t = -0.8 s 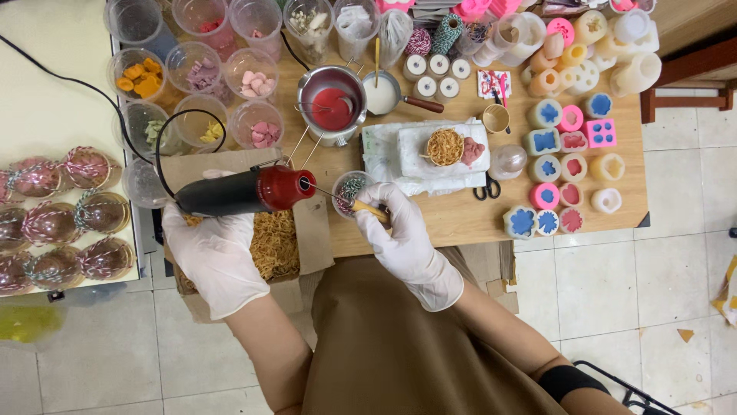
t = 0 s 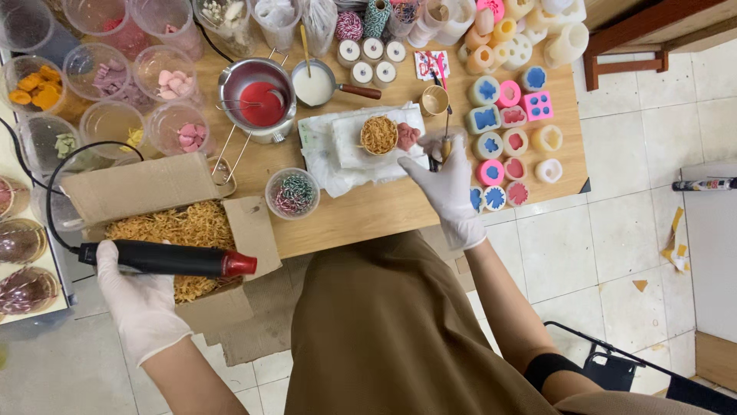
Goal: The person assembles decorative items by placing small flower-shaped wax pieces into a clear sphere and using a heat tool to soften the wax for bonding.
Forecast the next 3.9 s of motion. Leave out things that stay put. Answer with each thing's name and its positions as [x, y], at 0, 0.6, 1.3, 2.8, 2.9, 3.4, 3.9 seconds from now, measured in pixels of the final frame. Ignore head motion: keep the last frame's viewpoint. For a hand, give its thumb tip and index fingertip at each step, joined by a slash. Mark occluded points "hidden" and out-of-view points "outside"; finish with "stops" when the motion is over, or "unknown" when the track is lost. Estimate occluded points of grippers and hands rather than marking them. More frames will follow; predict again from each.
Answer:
black and red heat gun: [170, 259] [208, 246] [251, 231] stops
wooden-handled awl: [447, 139] [435, 122] [524, 95] [553, 120] [550, 120] [539, 121] [541, 118]
dusty pink molded wax piece: [407, 136] [407, 136] [436, 115] [407, 124] [409, 127] [424, 139] [421, 148]
left hand: [104, 243]/[116, 237] [153, 233]/[150, 241] [471, 120]/[450, 79] [459, 130]/[427, 68] [457, 131]/[430, 78] [473, 139]/[452, 95] [472, 140]/[460, 109]
right hand: [402, 162]/[428, 143] [415, 146]/[430, 122] [461, 119]/[497, 92] [573, 116]/[577, 114] [569, 120]/[579, 113] [554, 123]/[571, 115] [556, 118]/[566, 111]

